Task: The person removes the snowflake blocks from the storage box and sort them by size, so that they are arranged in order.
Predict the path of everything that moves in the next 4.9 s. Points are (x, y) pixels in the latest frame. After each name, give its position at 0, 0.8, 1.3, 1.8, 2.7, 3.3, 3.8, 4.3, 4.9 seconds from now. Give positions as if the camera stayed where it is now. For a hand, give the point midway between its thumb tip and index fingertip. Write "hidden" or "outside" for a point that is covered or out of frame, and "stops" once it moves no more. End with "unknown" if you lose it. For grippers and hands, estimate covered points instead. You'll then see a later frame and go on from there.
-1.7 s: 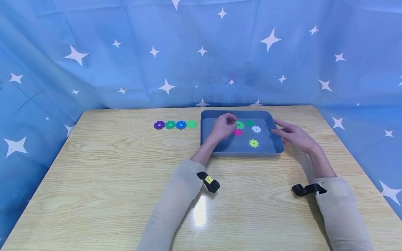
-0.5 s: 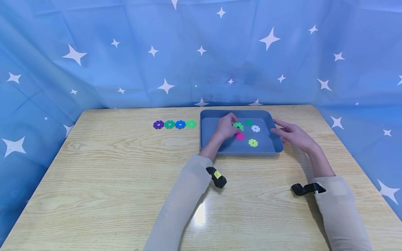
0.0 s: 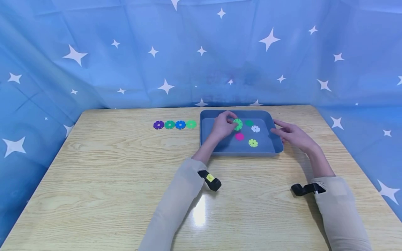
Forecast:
light green snowflake block: (237, 124) (216, 118) (196, 113) (179, 113) (151, 116) (145, 122) (148, 124) stops
left hand: (243, 122) (220, 115) (200, 111) (182, 109) (154, 113) (148, 119) (150, 121) (149, 123) (155, 116)

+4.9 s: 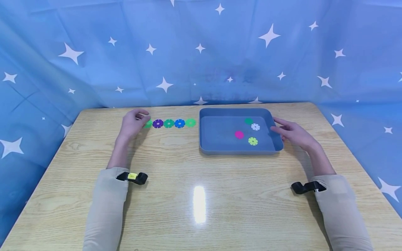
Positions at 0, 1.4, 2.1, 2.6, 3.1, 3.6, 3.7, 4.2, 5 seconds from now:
pink snowflake block: (239, 135) (239, 135) (239, 135) (240, 136) (239, 136) (237, 130) (235, 129) (217, 121) (186, 114)
left hand: (154, 115) (219, 126) (241, 132) (247, 136) (246, 136) (244, 128) (242, 127) (222, 119) (191, 112)

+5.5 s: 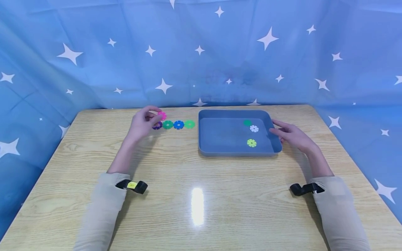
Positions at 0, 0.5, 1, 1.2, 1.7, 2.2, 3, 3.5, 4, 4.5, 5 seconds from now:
pink snowflake block: (161, 116) (141, 119) (134, 124) stops
left hand: (167, 114) (145, 118) (137, 121) (138, 122) (139, 124) (138, 121) (170, 118) (193, 120) (216, 124) (236, 128) (248, 134)

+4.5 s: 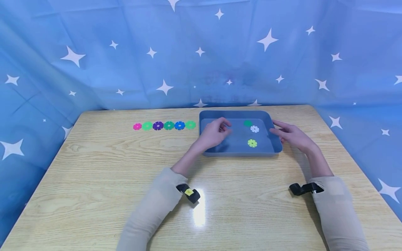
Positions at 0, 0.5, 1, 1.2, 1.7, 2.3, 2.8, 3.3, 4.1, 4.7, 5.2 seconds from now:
yellow snowflake block: (252, 144) (252, 144) (252, 144) (253, 144) (252, 143) (251, 140) (243, 132) (225, 124) (186, 113) (153, 116) (132, 120)
left hand: (236, 129) (248, 134) (259, 137) (260, 139) (259, 143) (259, 138) (249, 130) (231, 122) (192, 111) (157, 113) (135, 118)

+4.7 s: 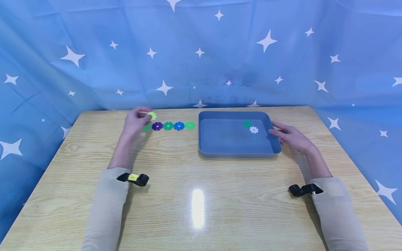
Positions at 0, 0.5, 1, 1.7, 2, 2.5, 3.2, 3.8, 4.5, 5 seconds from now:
yellow snowflake block: (152, 116) (131, 121) (126, 125) stops
left hand: (156, 114) (135, 118) (130, 123) (130, 125) (131, 125) (130, 124) (149, 116) (177, 118) (211, 123) (235, 127)

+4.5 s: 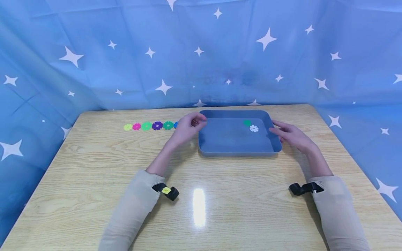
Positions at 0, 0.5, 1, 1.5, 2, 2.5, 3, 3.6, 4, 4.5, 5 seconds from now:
white snowflake block: (254, 128) (254, 128) (254, 128) (254, 129) (253, 132) (254, 133) (251, 130) (229, 123) (211, 118) (184, 114) (156, 114)
left hand: (211, 122) (235, 127) (252, 130) (262, 126) (260, 130) (261, 131) (257, 127) (235, 121) (216, 116) (188, 112) (161, 111)

